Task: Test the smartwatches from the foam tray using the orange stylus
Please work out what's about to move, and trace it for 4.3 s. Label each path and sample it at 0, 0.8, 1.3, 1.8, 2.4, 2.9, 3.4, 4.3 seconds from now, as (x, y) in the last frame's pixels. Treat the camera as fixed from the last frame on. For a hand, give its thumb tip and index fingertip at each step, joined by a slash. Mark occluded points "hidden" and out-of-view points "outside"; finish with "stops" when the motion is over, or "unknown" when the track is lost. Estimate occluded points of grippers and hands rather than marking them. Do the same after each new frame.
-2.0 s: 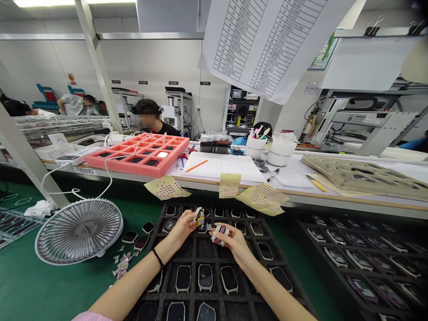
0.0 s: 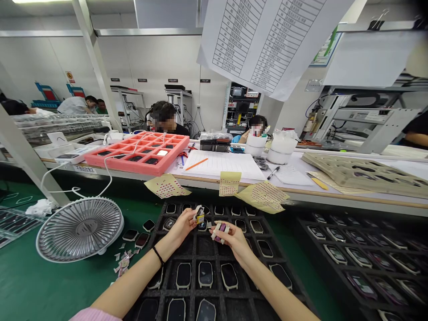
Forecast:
smartwatch with silver case: (199, 215) (164, 231) (165, 242) (165, 244) stops
smartwatch with silver case: (218, 235) (217, 237) (217, 237) (216, 238) (206, 242) (202, 242) (186, 247) (188, 245)
smartwatch with silver case: (223, 228) (222, 230) (222, 231) (222, 232) (217, 242) (220, 240) (207, 246) hidden
left hand: (197, 211)/(191, 215) (168, 236)/(153, 238) (168, 243)/(162, 251) (184, 247)/(185, 238) (211, 253)/(216, 232) (204, 252)/(209, 233) (190, 253)/(198, 236) (239, 258)/(243, 252)
right hand: (215, 231)/(215, 223) (214, 233)/(214, 225) (214, 234)/(214, 225) (213, 236)/(212, 226) (213, 235)/(205, 225) (219, 232)/(212, 228) (215, 235)/(209, 227) outside/(204, 289)

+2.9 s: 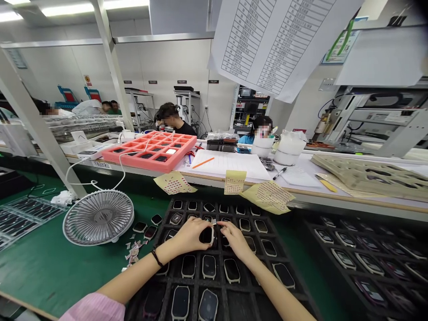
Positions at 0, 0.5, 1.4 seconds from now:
smartwatch with silver case: (207, 235) (192, 239) (194, 237)
smartwatch with silver case: (224, 235) (211, 240) hidden
left hand: (209, 245)/(214, 228) (195, 245)/(203, 230) (242, 253)/(246, 248)
right hand: (223, 228)/(216, 223) (219, 230)/(214, 222) (214, 320)/(208, 277)

